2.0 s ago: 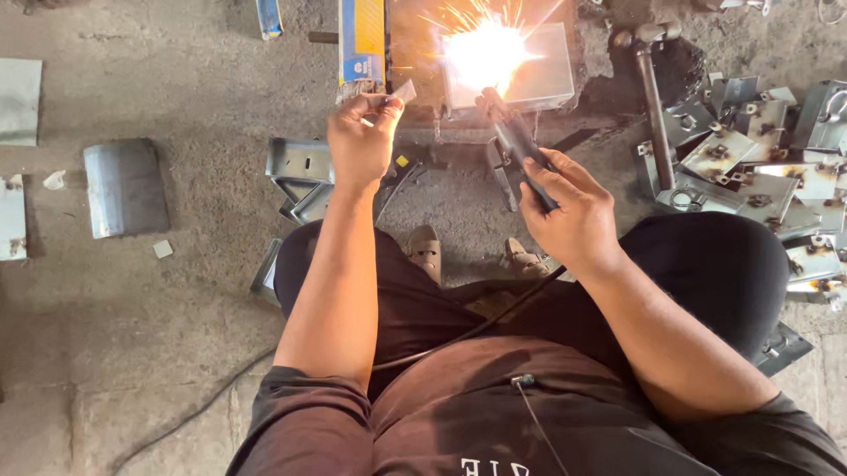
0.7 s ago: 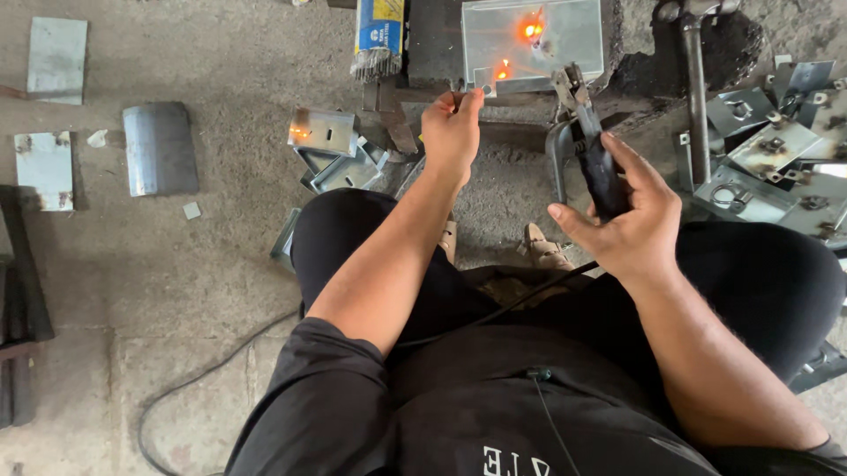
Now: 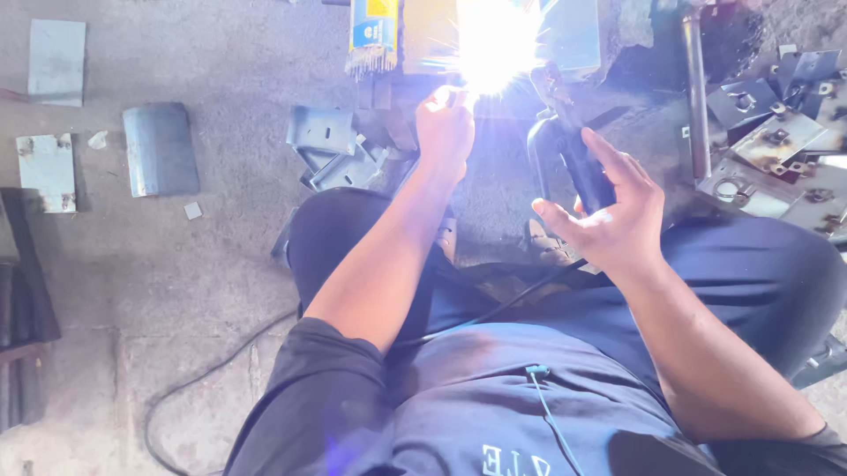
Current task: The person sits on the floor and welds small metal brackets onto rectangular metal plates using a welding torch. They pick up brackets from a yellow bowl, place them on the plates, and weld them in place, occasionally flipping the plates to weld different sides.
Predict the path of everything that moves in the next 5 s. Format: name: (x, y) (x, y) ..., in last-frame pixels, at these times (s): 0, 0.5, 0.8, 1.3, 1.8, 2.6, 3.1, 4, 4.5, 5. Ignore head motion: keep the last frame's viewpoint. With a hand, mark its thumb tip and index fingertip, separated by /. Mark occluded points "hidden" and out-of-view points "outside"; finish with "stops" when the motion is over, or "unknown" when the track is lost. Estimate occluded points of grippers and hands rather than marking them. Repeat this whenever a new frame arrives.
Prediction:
black welding electrode holder with cable: (576, 152) (577, 148) (580, 149) (578, 149) (628, 127) (471, 177) (477, 163) (547, 172) (479, 165) (486, 167)
left hand: (471, 88)/(472, 104) (467, 92)/(473, 102) (467, 91)/(464, 91) (472, 91)/(474, 101) (477, 83)/(479, 101) (565, 198)/(567, 202) (560, 180)/(568, 185) (566, 196)/(560, 194) (569, 195)/(572, 193) (571, 181)/(578, 176)
right hand: (542, 204)/(585, 132) (542, 204)/(590, 131) (544, 204)/(591, 129) (543, 202)/(589, 132) (609, 175)/(630, 103) (491, 227)/(475, 177) (487, 212)/(477, 162) (554, 176)/(560, 118) (497, 206)/(492, 171) (498, 208)/(496, 171)

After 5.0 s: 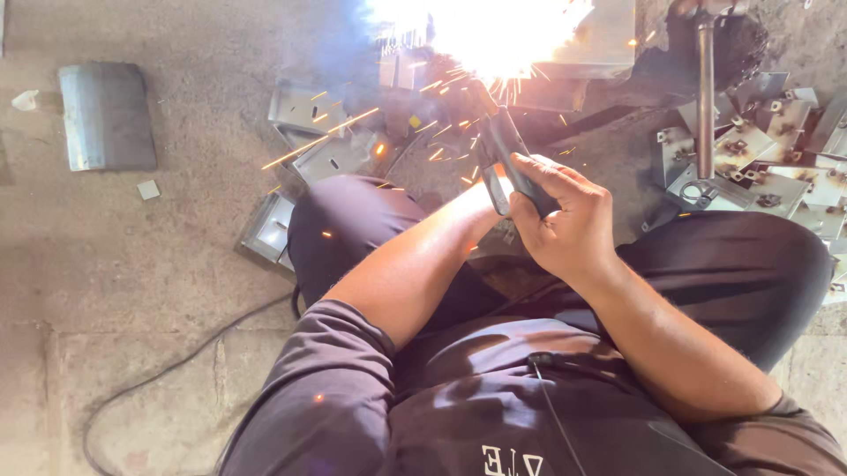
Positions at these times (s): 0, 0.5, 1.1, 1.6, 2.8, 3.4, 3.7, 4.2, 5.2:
black welding electrode holder with cable: (508, 152) (508, 150) (511, 145) (802, 83) (744, 109) (717, 99) (676, 97) (668, 83) (653, 77)
rectangular metal plate with ring latch: (566, 29) (566, 29) (566, 29) (566, 29) outside (557, 26) stops
small metal bracket with hole: (518, 66) (518, 66) (518, 66) (518, 66) outside outside stops
small metal bracket with hole: hidden hidden hidden hidden hidden hidden hidden (541, 217) (573, 165)
left hand: (562, 173)/(567, 169) (564, 175)/(569, 169) (556, 193)/(560, 183) (559, 199)/(559, 183) (506, 64)/outside (469, 89)/outside (487, 107)/(481, 58) (507, 234)/(512, 219) (519, 172)/(515, 168)
right hand: (518, 194)/(519, 157) (518, 193)/(520, 155) (525, 185)/(526, 144) outside/(780, 111) (781, 112)/(736, 112) (742, 108)/(706, 106) (675, 115)/(666, 91) (638, 111)/(667, 74) (608, 109)/(669, 58)

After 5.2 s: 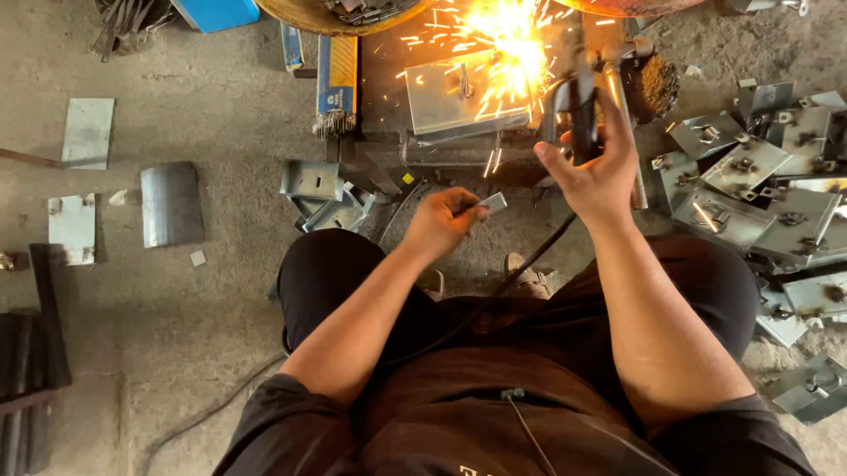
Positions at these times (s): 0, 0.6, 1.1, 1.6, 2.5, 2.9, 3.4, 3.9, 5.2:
black welding electrode holder with cable: (580, 112) (537, 162) (506, 172) (505, 172) (510, 174) (512, 174) (517, 155) (448, 192) (455, 192)
small metal bracket with hole: (494, 204) (423, 129) (418, 125) hidden hidden hidden (418, 132) (434, 124) hidden
left hand: (483, 209)/(483, 206) (429, 139)/(432, 152) (433, 134)/(438, 144) (435, 136)/(439, 145) (437, 142)/(440, 148) (438, 143)/(439, 143) (435, 134)/(435, 147) (516, 214)/(517, 200) (523, 232)/(535, 226)
right hand: (543, 146)/(593, 93) (511, 215)/(561, 144) (486, 221)/(520, 155) (485, 221)/(519, 154) (487, 221)/(522, 154) (489, 222)/(523, 156) (509, 196)/(527, 134) (470, 238)/(462, 200) (471, 229)/(465, 191)

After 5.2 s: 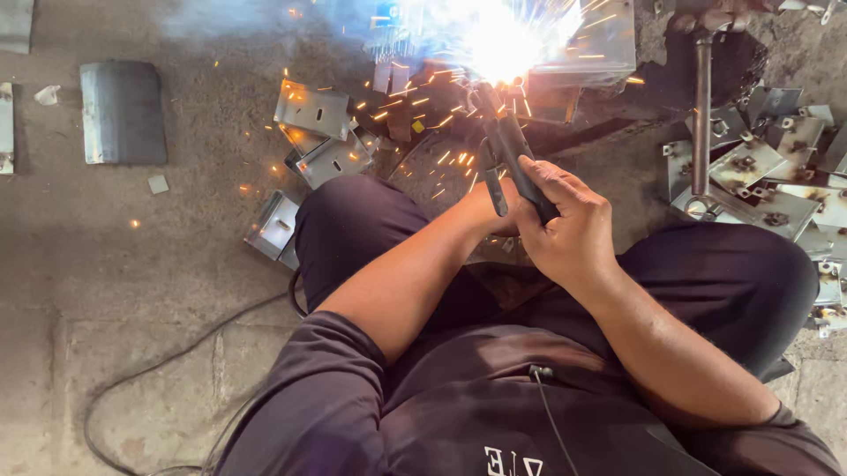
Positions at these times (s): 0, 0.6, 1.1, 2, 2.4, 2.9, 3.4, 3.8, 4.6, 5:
black welding electrode holder with cable: (513, 159) (514, 154) (639, 95) (689, 325) (685, 349) (669, 368) hidden hidden hidden hidden
rectangular metal plate with ring latch: (566, 36) (566, 36) (566, 36) (580, 42) (704, 158) outside hidden hidden hidden hidden
slotted rectangular metal plate with folded edges: (312, 110) (312, 110) (312, 110) (312, 110) (312, 110) (312, 110) (312, 110) (312, 110) (312, 110) (304, 128)
left hand: (547, 209)/(558, 204) (541, 220)/(547, 213) (563, 165)/(560, 137) (489, 22)/(486, 31) (638, 120)/(632, 127) (794, 177)/(781, 170) (525, 146)/(518, 123) (344, 144)/(333, 138) (371, 227)/(360, 217) (378, 172)/(373, 160)
right hand: (524, 202)/(526, 159) (526, 199)/(528, 155) (640, 159)/(661, 105) (719, 344)/(692, 329) (708, 354)/(686, 357) (691, 366)/(661, 377) (788, 344)/(771, 361) (692, 209)/(695, 212) (617, 188)/(622, 188) (611, 197)/(616, 190)

